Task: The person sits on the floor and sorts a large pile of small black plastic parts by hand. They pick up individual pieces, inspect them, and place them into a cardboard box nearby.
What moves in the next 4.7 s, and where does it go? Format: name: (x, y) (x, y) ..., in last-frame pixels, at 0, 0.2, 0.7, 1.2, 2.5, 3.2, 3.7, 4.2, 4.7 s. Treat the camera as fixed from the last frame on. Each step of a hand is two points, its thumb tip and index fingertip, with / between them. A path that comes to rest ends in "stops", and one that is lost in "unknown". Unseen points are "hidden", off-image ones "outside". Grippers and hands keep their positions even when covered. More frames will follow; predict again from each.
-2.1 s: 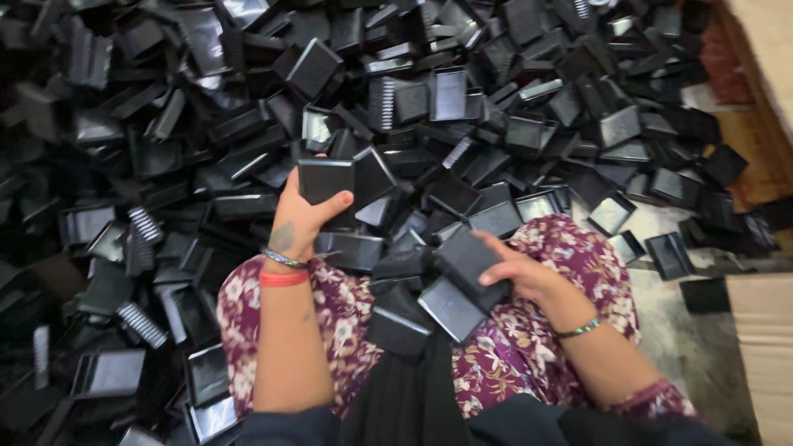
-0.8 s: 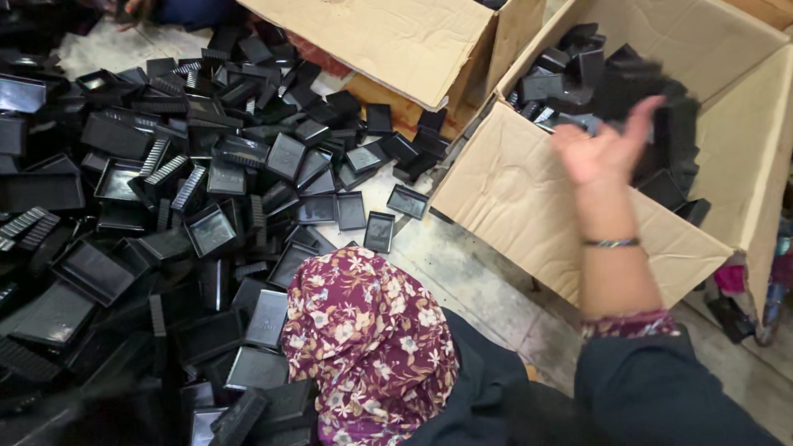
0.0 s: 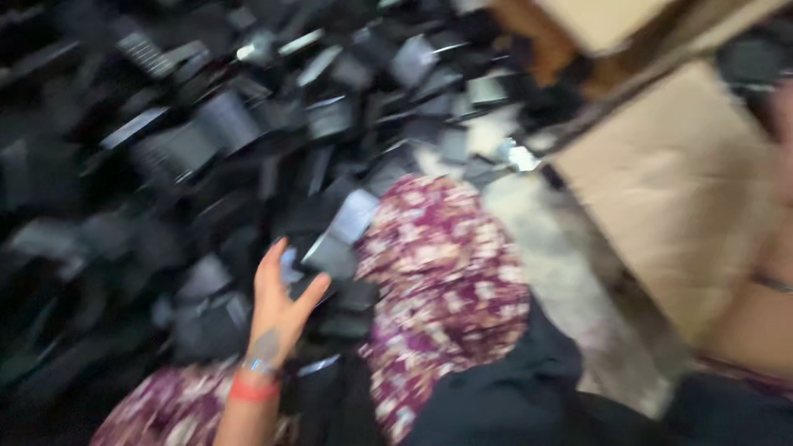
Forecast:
stack of black plastic trays: hidden hidden (268, 267) (309, 259) (235, 264) (179, 284) (206, 274) (321, 276) (460, 217)
stack of black plastic trays: hidden hidden hidden (375, 217) (352, 248) (352, 269) (397, 202) hidden hidden
left hand: (328, 280)/(286, 240) (322, 308)/(286, 267) (280, 283)/(262, 277) (318, 285)/(283, 264) (255, 274)/(233, 259) (184, 308)/(188, 276) (204, 286)/(211, 272) (323, 303)/(318, 248) (347, 310)/(284, 250)

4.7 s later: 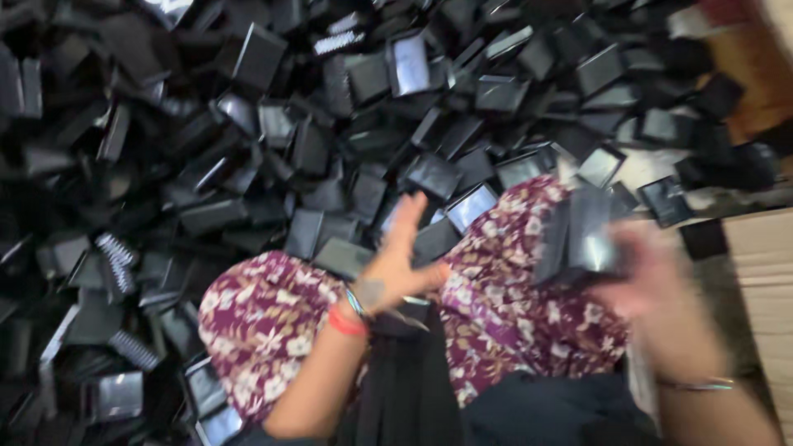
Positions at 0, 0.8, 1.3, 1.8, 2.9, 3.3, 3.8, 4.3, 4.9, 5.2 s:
stack of black plastic trays: hidden (403, 290) (378, 244) (335, 213) (333, 190) (351, 207) (524, 246) hidden hidden hidden
stack of black plastic trays: hidden hidden (416, 236) (415, 239) (441, 244) outside hidden hidden hidden hidden
black plastic tray: hidden hidden hidden hidden hidden hidden hidden (417, 257) (302, 173) (328, 157)
left hand: (445, 273)/(415, 197) (399, 318)/(381, 271) (374, 263)/(359, 232) (336, 217)/(325, 187) (318, 191)/(330, 185) (355, 174)/(365, 164) (439, 245)/(430, 198) (410, 256)/(404, 258) (307, 178)/(301, 171) (334, 170)/(325, 162)
right hand: (617, 238)/(611, 224) (419, 266)/(402, 244) (422, 243)/(424, 209) (442, 247)/(429, 211) (464, 280)/(454, 220) outside (530, 268)/(521, 246) outside/(790, 166) (425, 227)/(415, 213) (454, 179)/(478, 146)

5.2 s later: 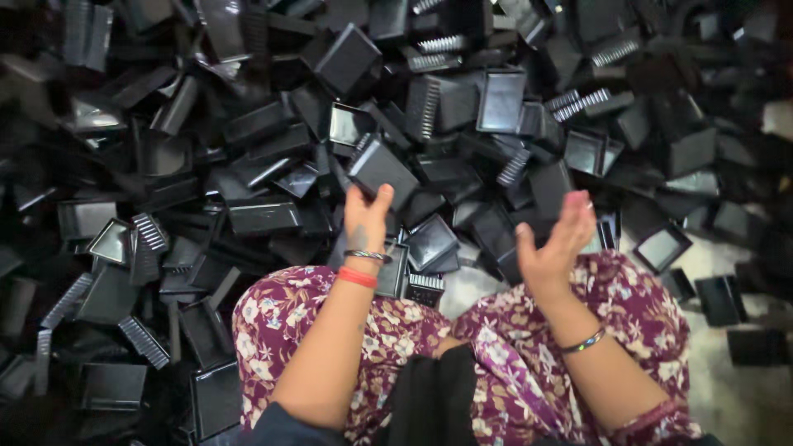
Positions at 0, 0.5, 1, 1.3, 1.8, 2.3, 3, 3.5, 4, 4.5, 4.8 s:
black plastic tray: (382, 171) (410, 184) (454, 212) (464, 230) outside hidden hidden hidden hidden hidden hidden
left hand: (387, 186)/(376, 174) (406, 179)/(408, 179) (453, 203)/(452, 200) (461, 222)/(460, 214) (408, 280)/(405, 248) (426, 249)/(428, 243) (444, 193)/(434, 190) (460, 195)/(448, 192) (469, 206)/(448, 203) stops
right hand: (515, 229)/(551, 203) (445, 262)/(447, 242) (462, 220)/(469, 197) (464, 249)/(463, 238) outside outside (466, 238)/(453, 233) (341, 126)/(323, 102) (404, 24)/outside (376, 63)/(381, 55) (343, 82)/(312, 75)

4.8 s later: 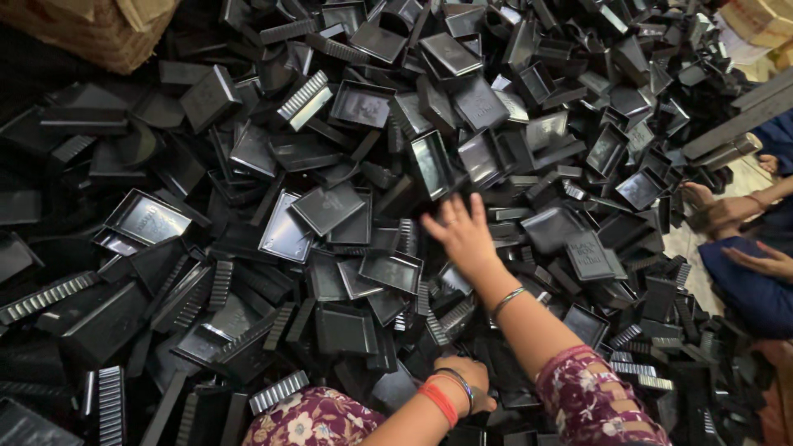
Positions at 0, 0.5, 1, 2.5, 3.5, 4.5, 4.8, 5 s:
left hand: (496, 407)/(471, 382) (500, 408)/(476, 385) (496, 406)/(473, 382) (502, 406)/(478, 382) (509, 356)/(495, 345) (462, 272)/(459, 267) (451, 271)/(448, 266) (450, 272)/(450, 266)
right hand: (444, 232)/(423, 211) (565, 198)/(572, 172) (425, 230)/(427, 179) (444, 230)/(453, 189) (527, 312)/(512, 325) (494, 280)/(497, 242) (488, 284)/(480, 229) (473, 266)/(473, 219)

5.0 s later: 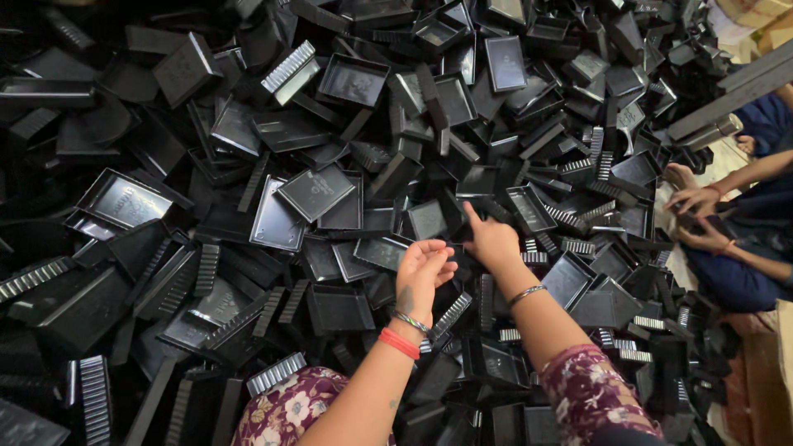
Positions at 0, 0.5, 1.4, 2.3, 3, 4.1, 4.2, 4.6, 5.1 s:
black plastic tray: (477, 186) (508, 259) hidden hidden hidden hidden hidden hidden hidden
left hand: (442, 252)/(441, 246) (463, 260)/(453, 231) (454, 264)/(460, 249) (495, 338)/(503, 304) (499, 340)/(495, 302) (441, 250)/(440, 243) (437, 249)/(438, 242) (443, 252)/(442, 246) (430, 250)/(433, 251)
right hand: (463, 246)/(464, 199) (524, 280)/(538, 255) (458, 223)/(455, 220) (508, 172)/(500, 149) (508, 179)/(513, 144) (546, 415)/(503, 360) (514, 323)/(497, 277) (459, 186)/(468, 149) (500, 241)/(504, 215)

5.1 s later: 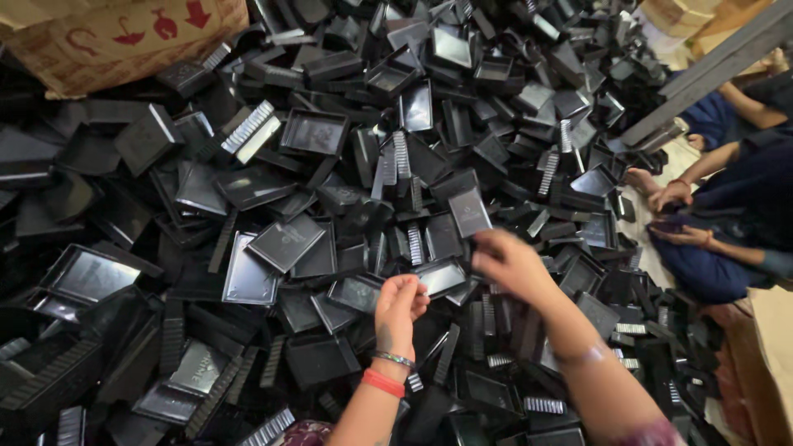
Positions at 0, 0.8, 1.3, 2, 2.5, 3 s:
black plastic tray: (466, 208) (461, 197) (487, 246) hidden hidden hidden
black plastic tray: hidden hidden hidden (444, 237) (447, 240) (448, 406)
left hand: (409, 281)/(413, 282) (404, 281)/(406, 277) (399, 276)/(401, 272) (398, 281)/(398, 277) (401, 277)/(402, 272) (397, 265)/(395, 259)
right hand: (476, 264)/(477, 238) (475, 226)/(480, 188) (495, 272)/(510, 261) (426, 243)/(460, 193) (436, 251)/(445, 226) outside

